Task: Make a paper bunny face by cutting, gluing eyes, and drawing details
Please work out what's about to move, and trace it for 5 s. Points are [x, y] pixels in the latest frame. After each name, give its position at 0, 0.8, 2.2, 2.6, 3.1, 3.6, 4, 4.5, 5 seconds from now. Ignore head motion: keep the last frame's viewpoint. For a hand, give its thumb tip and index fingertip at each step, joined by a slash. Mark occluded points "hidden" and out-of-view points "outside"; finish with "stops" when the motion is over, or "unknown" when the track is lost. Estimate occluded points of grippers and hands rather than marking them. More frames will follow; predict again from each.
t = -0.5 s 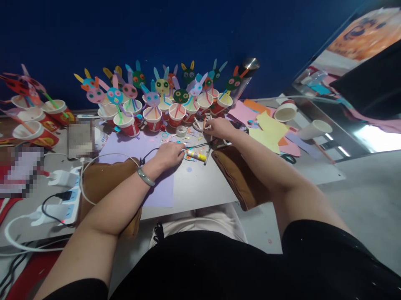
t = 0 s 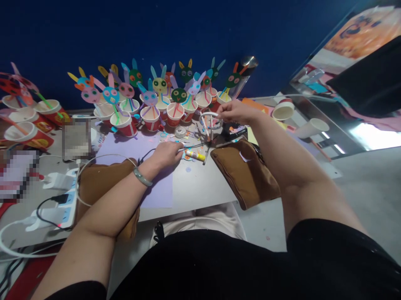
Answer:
white tape roll: [210, 125] hidden [250, 120] stops
bunch of pink and white straws: [210, 136] [210, 136] [210, 136] [209, 133] [208, 134] [227, 117] [189, 141] [188, 129] [188, 130]
left hand: [180, 151]/[181, 150] [181, 152]/[181, 152] [180, 153]/[180, 153] [180, 152]/[181, 153] [181, 152]/[181, 153] [183, 147]/[186, 144] [190, 135]/[191, 146] [191, 144]/[193, 148] [194, 146]/[190, 153]
right hand: [211, 118]/[220, 118] [244, 119]/[244, 115] [215, 123]/[213, 122] [212, 126]/[208, 127] [214, 129]/[211, 129] [227, 112]/[233, 110] [191, 132]/[197, 131] [185, 137]/[184, 137] [185, 140]/[189, 139]

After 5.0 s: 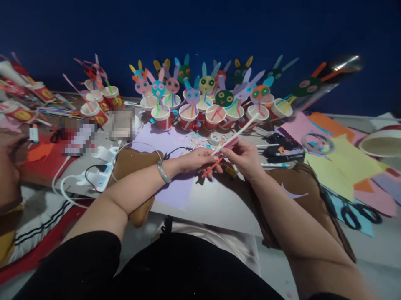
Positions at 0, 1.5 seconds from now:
right hand: [217, 149]/[222, 149] [225, 140]/[221, 147]

